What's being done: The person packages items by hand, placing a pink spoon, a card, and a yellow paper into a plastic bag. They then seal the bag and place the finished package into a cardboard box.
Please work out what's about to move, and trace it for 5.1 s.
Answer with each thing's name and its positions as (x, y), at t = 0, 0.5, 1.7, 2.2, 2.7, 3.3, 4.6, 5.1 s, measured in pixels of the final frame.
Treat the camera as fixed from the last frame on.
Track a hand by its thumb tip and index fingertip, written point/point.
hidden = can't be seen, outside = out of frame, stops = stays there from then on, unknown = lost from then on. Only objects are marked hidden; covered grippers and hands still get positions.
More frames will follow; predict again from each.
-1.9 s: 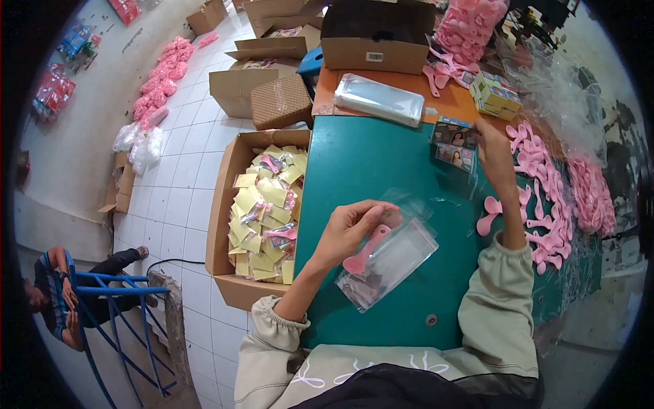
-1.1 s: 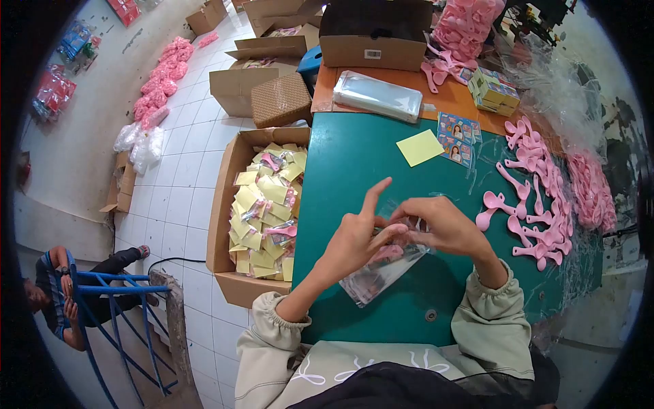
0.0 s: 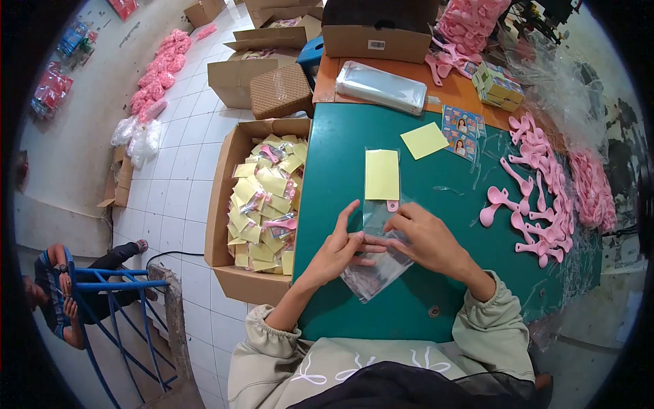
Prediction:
pink plastic spoon: (392, 206) hidden (399, 223) (403, 232) (400, 232) hidden hidden hidden
clear plastic bag: (382, 194) (380, 194) (386, 205) (386, 206) (384, 206) (258, 177) hidden hidden
picture card with yellow back: (382, 175) (380, 179) (384, 193) (385, 201) (383, 201) (256, 172) hidden hidden
pink plastic spoon: (503, 199) (503, 199) (503, 199) (503, 199) (503, 199) hidden (436, 188) (414, 201)
clear plastic bag: hidden hidden hidden hidden hidden (375, 231) (391, 246) (403, 216)
left hand: (361, 229)/(357, 204) (358, 225)/(359, 203) (367, 239)/(380, 228) (378, 240)/(374, 234) (378, 236)/(371, 228) (258, 202)/(248, 183) (400, 219)/(400, 206) (390, 207)/(398, 211)
right hand: (391, 244)/(390, 226) (376, 245)/(379, 234) (403, 237)/(406, 223) (408, 228)/(410, 228) (406, 222)/(409, 215) (478, 168)/(473, 161) (452, 173)/(463, 155) (430, 184)/(443, 167)

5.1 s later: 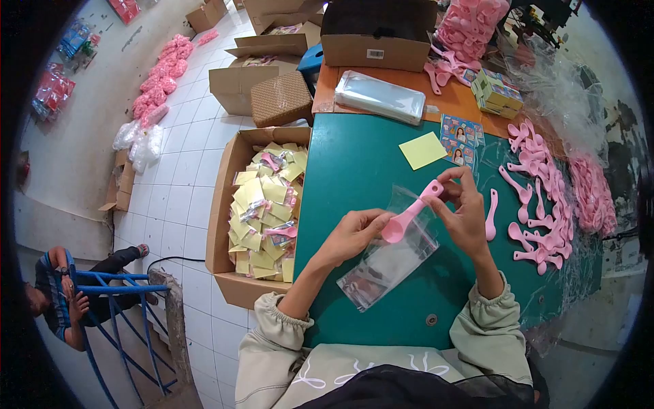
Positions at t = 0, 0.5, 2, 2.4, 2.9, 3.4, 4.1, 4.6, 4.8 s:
pink plastic spoon: (411, 213) (367, 230) (377, 248) (381, 254) (402, 243) (391, 188) (389, 216) (387, 235) (392, 231)
clear plastic bag: (401, 227) (380, 202) (393, 231) (401, 238) (408, 230) (402, 193) (382, 214) stops
picture card with yellow back: (423, 150) (417, 150) (423, 214) (420, 232) (406, 224) (397, 187) (382, 199) stops
left hand: (387, 218)/(395, 222) (360, 194)/(378, 202) (390, 216)/(393, 222) (393, 224)/(391, 228) (378, 237)/(380, 211) (369, 221)/(363, 197) (363, 249)/(353, 216) (365, 241)/(351, 209) (367, 246)/(371, 230)
right hand: (427, 196)/(439, 179) (413, 151)/(426, 141) (441, 202)/(448, 190) (440, 227)/(449, 214) (424, 225)/(436, 221) (416, 220)/(420, 201) (378, 268)/(382, 256) (402, 285)/(408, 275) (518, 175)/(520, 176)

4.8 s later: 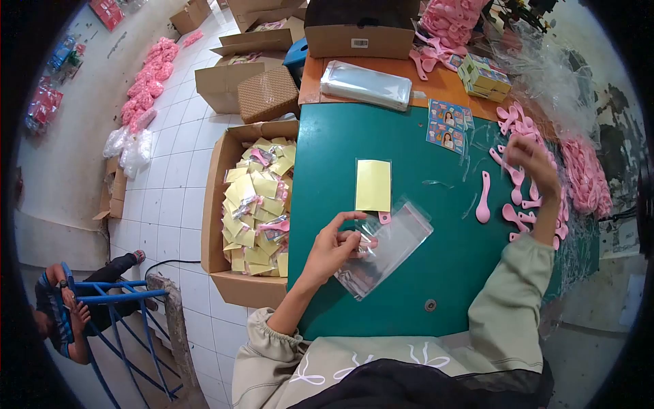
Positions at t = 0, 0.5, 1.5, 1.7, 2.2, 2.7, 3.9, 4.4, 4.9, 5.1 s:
pink plastic spoon: (384, 217) (395, 219) (394, 227) (393, 227) (390, 233) hidden hidden hidden hidden hidden
picture card with yellow back: (373, 185) (377, 193) (374, 198) (372, 200) (372, 203) hidden hidden hidden hidden hidden
pink plastic spoon: (483, 198) (483, 198) (483, 198) (483, 198) (483, 198) (483, 199) (421, 184) (424, 186) (402, 209) (406, 202)
clear plastic bag: hidden hidden hidden hidden hidden (382, 250) (384, 237) (386, 237) (393, 222) (398, 213)
left hand: (359, 234)/(363, 217) (358, 242)/(366, 227) (367, 235)/(361, 230) (367, 235)/(360, 228) (362, 241)/(358, 216) (285, 201)/(275, 189) (393, 212)/(386, 195) (394, 211)/(389, 195) (392, 201)/(390, 188) (384, 203)/(394, 209)
right hand: (509, 156)/(511, 157) (399, 236)/(401, 223) (400, 220)/(405, 222) (398, 222)/(405, 223) (401, 224)/(399, 207) (480, 170)/(484, 160) (444, 162)/(445, 153) (447, 160)/(455, 154) (421, 183)/(428, 174) (427, 176)/(433, 172)

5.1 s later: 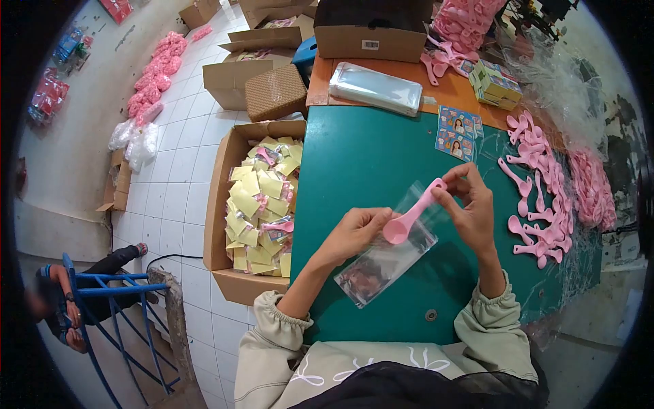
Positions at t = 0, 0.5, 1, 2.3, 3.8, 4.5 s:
pink plastic spoon: (413, 213) (351, 280) (356, 276) (382, 238) (403, 219) (398, 220)
clear plastic bag: (404, 223) (352, 280) (356, 275) (393, 227) (409, 208) (388, 195)
picture card with yellow back: (455, 145) (454, 143) (441, 159) (437, 207) (415, 201) (386, 179)
left hand: (390, 212)/(400, 218) (372, 205)/(368, 206) (365, 254)/(358, 248) (381, 203)/(387, 206) (380, 214)/(376, 187) (368, 224)/(364, 201)
right hand: (435, 188)/(442, 184) (458, 152)/(459, 143) (449, 168)/(452, 153) (461, 192)/(448, 178) (436, 207)/(448, 206) (399, 241)/(396, 224)

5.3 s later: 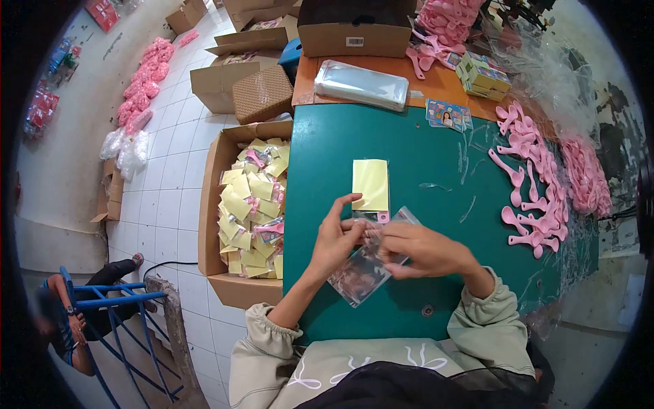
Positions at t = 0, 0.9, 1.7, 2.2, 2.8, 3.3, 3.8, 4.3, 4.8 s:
pink plastic spoon: (508, 169) (508, 169) (508, 169) (508, 169) (513, 167) (530, 149) (421, 213) (417, 198) (415, 206)
clear plastic bag: hidden hidden hidden hidden (385, 256) (385, 255) (377, 239) (380, 233) (385, 233)
left hand: (363, 219)/(358, 196) (370, 240)/(365, 228) (371, 232)/(362, 218) (366, 232)/(354, 204) (381, 230)/(374, 217) (388, 229)/(384, 218) (374, 214)/(369, 206) (382, 219)/(379, 203) (387, 223)/(383, 205)
right hand: (388, 271)/(391, 260) (398, 230)/(400, 220) (395, 211)/(399, 203) (398, 212)/(395, 197) (491, 156)/(490, 147) (525, 138)/(527, 132) (437, 187)/(443, 183) (444, 173)/(448, 169) (439, 177)/(444, 173)

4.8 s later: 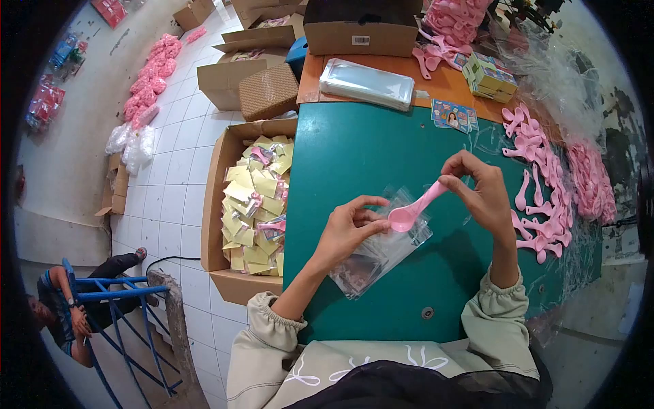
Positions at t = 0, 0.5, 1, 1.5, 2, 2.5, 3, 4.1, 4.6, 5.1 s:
pink plastic spoon: (417, 207) (406, 215) (411, 221) (395, 223) (368, 235) (367, 234) (370, 244) (386, 179) (381, 204) (376, 227)
clear plastic bag: (386, 233) (387, 231) (386, 231) (390, 228) (384, 208) (382, 202) (384, 224) (393, 182) (377, 197) (368, 207)
picture card with yellow back: (451, 115) (451, 115) (451, 115) (451, 115) (451, 115) (452, 112) (424, 208) (388, 177) (375, 180) (370, 192)
left hand: (389, 223)/(386, 204) (392, 225)/(393, 214) (390, 226)/(392, 220) (390, 216)/(395, 208) (363, 191)/(384, 194) (363, 190)/(381, 196) (377, 205)/(387, 213) (358, 216)/(343, 185) (360, 239)/(355, 207) (356, 230)/(361, 216)
right hand: (443, 178)/(448, 174) (429, 189)/(431, 182) (478, 168)/(473, 167) (423, 195)/(424, 189) (429, 145)/(419, 143) (466, 112)/(466, 102) (435, 190)/(428, 175) (405, 206)/(413, 193) (373, 251)/(376, 241) (475, 216)/(478, 212)

